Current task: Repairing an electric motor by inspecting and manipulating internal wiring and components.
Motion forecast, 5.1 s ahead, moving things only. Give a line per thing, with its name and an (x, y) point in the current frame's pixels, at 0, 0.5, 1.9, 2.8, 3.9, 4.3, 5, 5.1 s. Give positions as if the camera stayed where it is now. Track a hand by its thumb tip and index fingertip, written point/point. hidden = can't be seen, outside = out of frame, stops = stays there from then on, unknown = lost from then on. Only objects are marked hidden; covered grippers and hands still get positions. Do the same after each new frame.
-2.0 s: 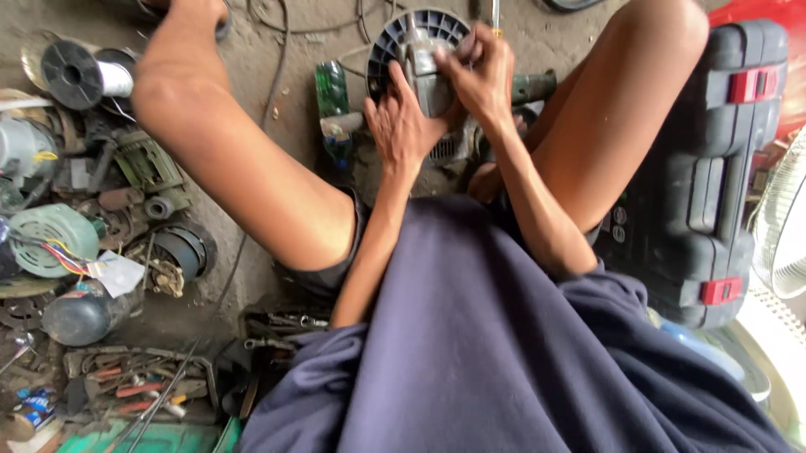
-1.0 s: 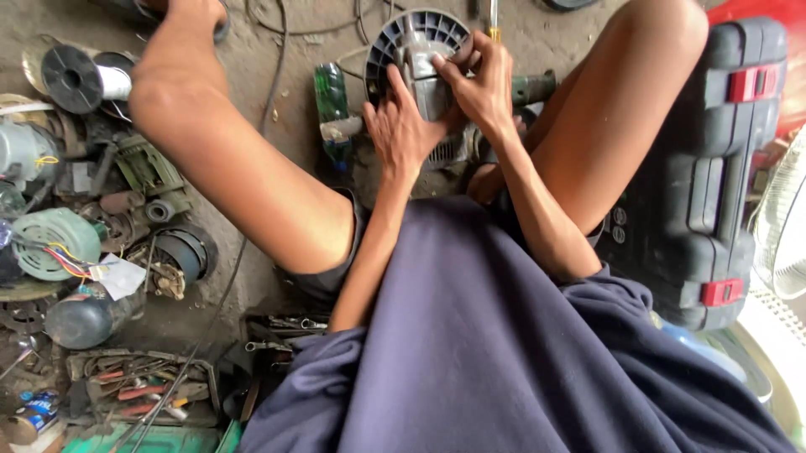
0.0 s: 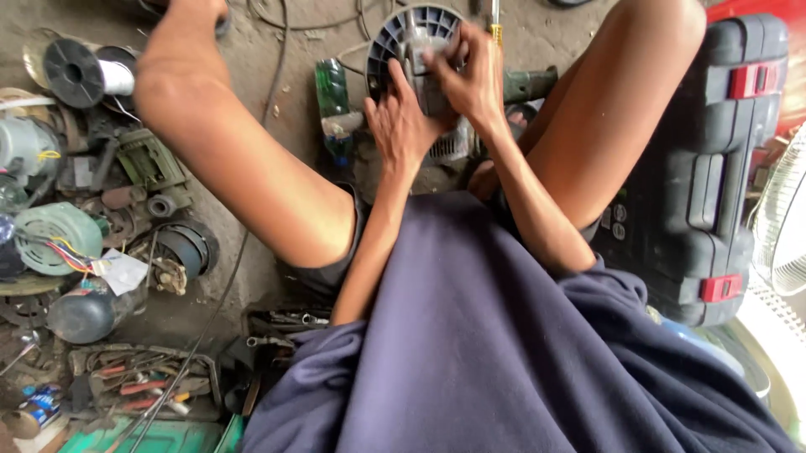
small piece of sandpaper: (451, 48) (439, 46) (435, 49) (521, 10) (480, 9) (453, 33) (459, 41) (458, 44)
left hand: (458, 109)/(385, 62) (444, 105)/(387, 55) (453, 100)/(389, 55) (459, 96)/(376, 60) (414, 43)/(385, 58) (457, 112)/(387, 77) (467, 97)/(387, 64) (464, 99)/(388, 65)
right hand: (425, 52)/(452, 62) (414, 44)/(444, 53) (408, 54)/(437, 60) (493, 0)/outside (456, 17)/(467, 14) (431, 43)/(445, 37) (433, 47)/(454, 53) (431, 52)/(454, 59)

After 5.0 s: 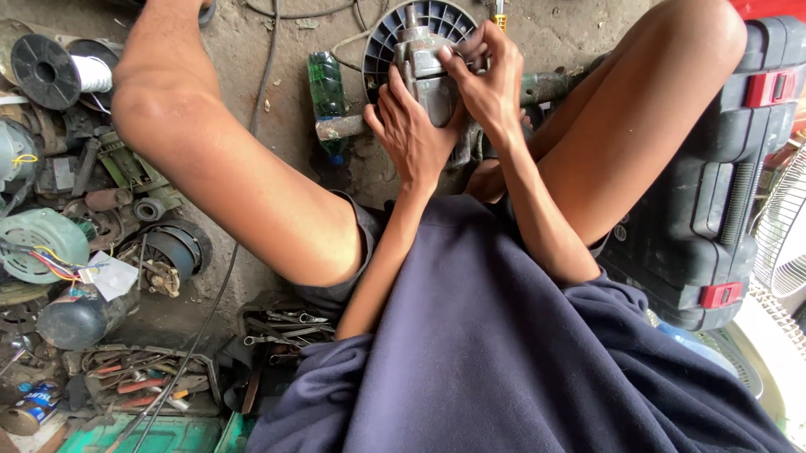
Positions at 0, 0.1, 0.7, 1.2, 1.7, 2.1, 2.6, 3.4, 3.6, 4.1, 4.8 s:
small piece of sandpaper: (469, 45) (467, 48) (471, 45) (469, 35) (466, 29) (460, 43) (453, 51) (451, 36) (448, 41) (463, 40) (467, 48)
left hand: (473, 103)/(389, 68) (470, 104)/(390, 69) (465, 90)/(392, 63) (468, 91)/(391, 61) (468, 90)/(393, 60) (468, 93)/(394, 53) (452, 104)/(396, 62) (464, 101)/(399, 58) (464, 98)/(397, 57) (465, 98)/(394, 61) (471, 97)/(399, 64)
right hand: (440, 50)/(463, 58) (437, 56)/(463, 65) (448, 51)/(466, 58) (442, 43)/(468, 51) (437, 36)/(464, 46) (432, 50)/(461, 60) (427, 60)/(457, 68) (425, 38)/(456, 48) (421, 52)/(446, 56) (434, 37)/(464, 52) (438, 60)/(458, 63)

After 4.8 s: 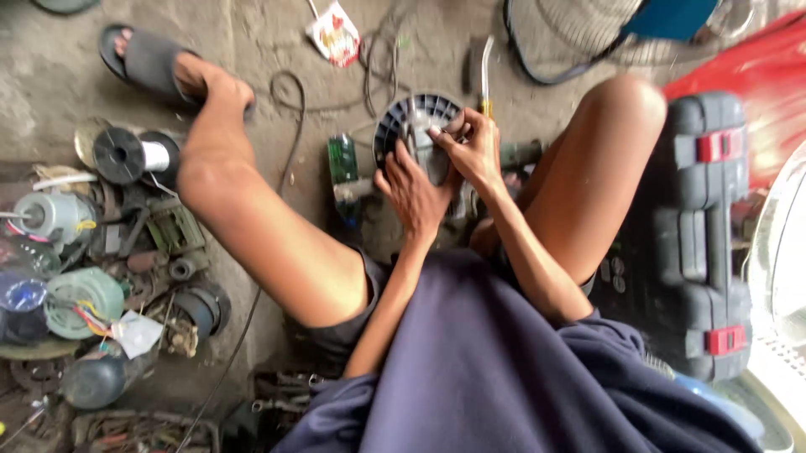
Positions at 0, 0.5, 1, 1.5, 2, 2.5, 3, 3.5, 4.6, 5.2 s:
small piece of sandpaper: (453, 125) (452, 126) (454, 131) (451, 135) (450, 139) (450, 140) (450, 137) (454, 130) (470, 115) (496, 100)
left hand: (461, 161)/(401, 140) (461, 163)/(400, 142) (457, 162)/(401, 142) (457, 166)/(401, 148) (453, 165)/(401, 148) (454, 163)/(401, 147) (457, 166)/(403, 150) (454, 166)/(400, 152) (455, 171)/(398, 157) (453, 152)/(393, 143)
right hand: (432, 134)/(448, 136) (430, 136)/(446, 138) (433, 141)/(448, 140) (431, 146)/(444, 146) (430, 148)/(443, 149) (430, 151)/(443, 150) (430, 146)/(441, 145) (434, 135)/(448, 140) (450, 122)/(461, 123) (474, 101)/(490, 108)

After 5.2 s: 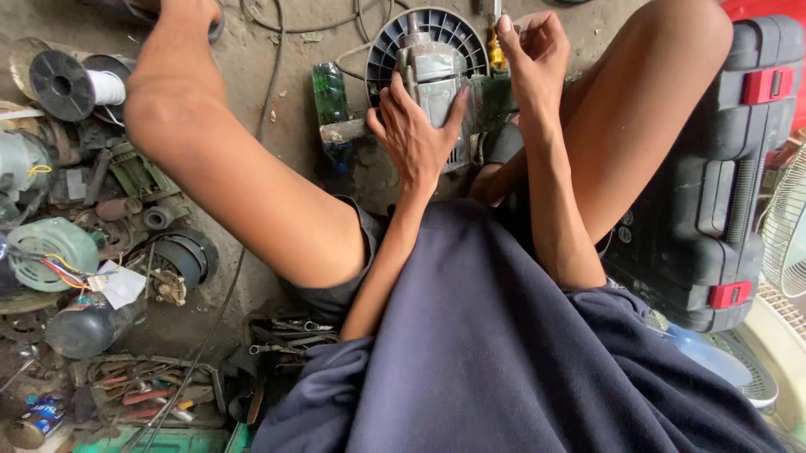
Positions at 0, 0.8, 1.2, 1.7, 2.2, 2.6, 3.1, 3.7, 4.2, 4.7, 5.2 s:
grey and green electric drill motor: (437, 107) (442, 112) (447, 107) (440, 118) (446, 116) (449, 121) (450, 114) stops
small piece of sandpaper: (526, 25) (502, 42) (475, 50) (469, 65) (466, 67) (461, 71) (452, 68) (457, 61) (449, 67) (450, 66) (459, 56)
left hand: (468, 91)/(396, 75) (409, 52)/(408, 87) (442, 74)/(406, 68) (430, 86)/(403, 98) (432, 85)/(410, 91) (455, 135)/(414, 107) (465, 105)/(415, 96) (475, 101)/(413, 92) (476, 104)/(412, 91) (461, 104)/(410, 91) (472, 105)/(409, 92)
right hand: (500, 25)/(517, 36) (478, 49)/(486, 51) (457, 54)/(475, 58) (447, 74)/(466, 74) (451, 77)/(469, 68) (446, 81)/(456, 71) (435, 79)/(444, 71) (443, 69)/(448, 55) (428, 75)/(441, 68) (427, 77)/(451, 66) (434, 54)/(457, 46)

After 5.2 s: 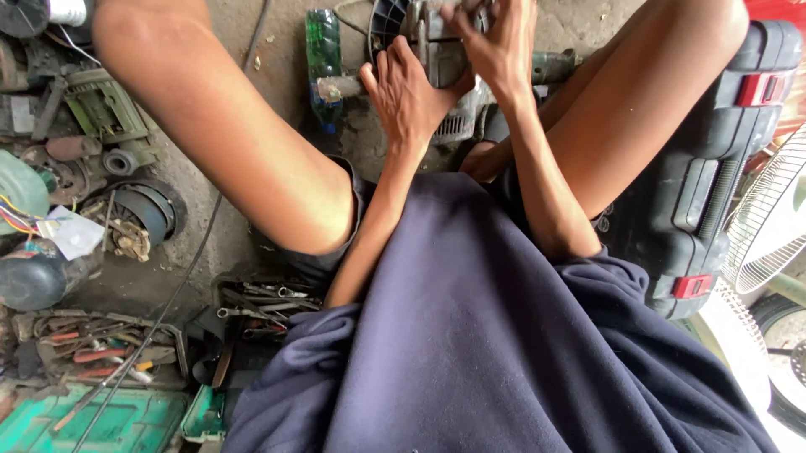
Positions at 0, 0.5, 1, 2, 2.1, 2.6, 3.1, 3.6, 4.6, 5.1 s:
small piece of sandpaper: (467, 9) (458, 8) (459, 8) (459, 21) (463, 9) outside outside outside (501, 1) (474, 16)
left hand: (474, 70)/(408, 47) (459, 66)/(410, 39) (475, 70)/(412, 48) (463, 80)/(415, 58) (466, 68)/(412, 43) (475, 63)/(406, 59) (445, 46)/(400, 29) (454, 16)/outside (432, 2)/outside (419, 23)/(394, 16)
right hand: (441, 4)/outside (442, 3)/(457, 8) (436, 1)/(464, 17) (436, 23)/(460, 36) (437, 20)/(470, 24) outside/(516, 1) (485, 3)/(500, 12) (481, 4)/(499, 13) (477, 6)/(495, 16) (444, 20)/(467, 27)

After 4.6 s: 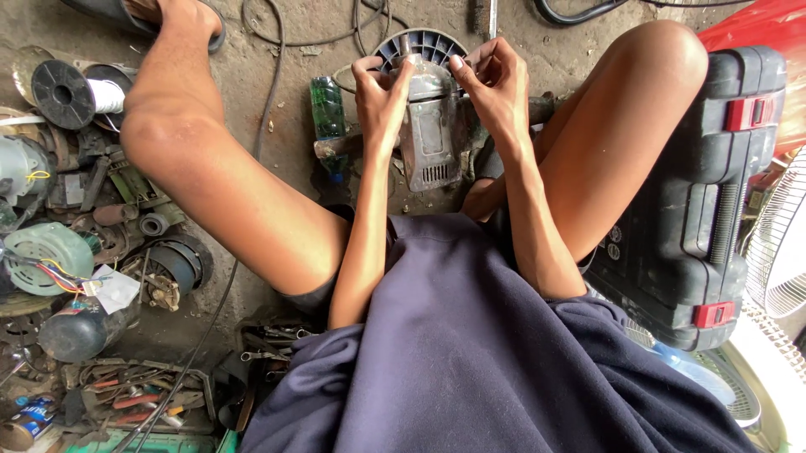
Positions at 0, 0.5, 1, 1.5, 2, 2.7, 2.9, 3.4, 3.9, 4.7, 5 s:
grey and green electric drill motor: (427, 128) (426, 127) (424, 132) (421, 129) (429, 125) (433, 139) (432, 138) (437, 140) (433, 137) (444, 143) (436, 169)
small piece of sandpaper: (474, 57) (450, 72) (454, 73) (446, 76) (450, 68) (446, 75) (445, 72) (458, 81) (452, 80) (468, 60) (522, 2)
left hand: (413, 61)/(379, 60) (401, 83)/(379, 78) (397, 91)/(379, 91) (402, 95)/(384, 105) (407, 100)/(390, 81) (415, 103)/(390, 99) (413, 102)/(387, 98) (420, 102)/(393, 96) (410, 112)/(398, 98) (419, 110)/(395, 106) (449, 119)/(438, 83)
right hand: (452, 63)/(470, 69) (423, 78)/(445, 82) (426, 78)/(454, 87) (422, 82)/(448, 89) (423, 72)/(454, 84) (427, 82)/(449, 85) (425, 80)/(449, 83) (439, 88)/(459, 89) (437, 92)/(456, 90) (442, 63)/(461, 70) (493, 16)/(517, 13)

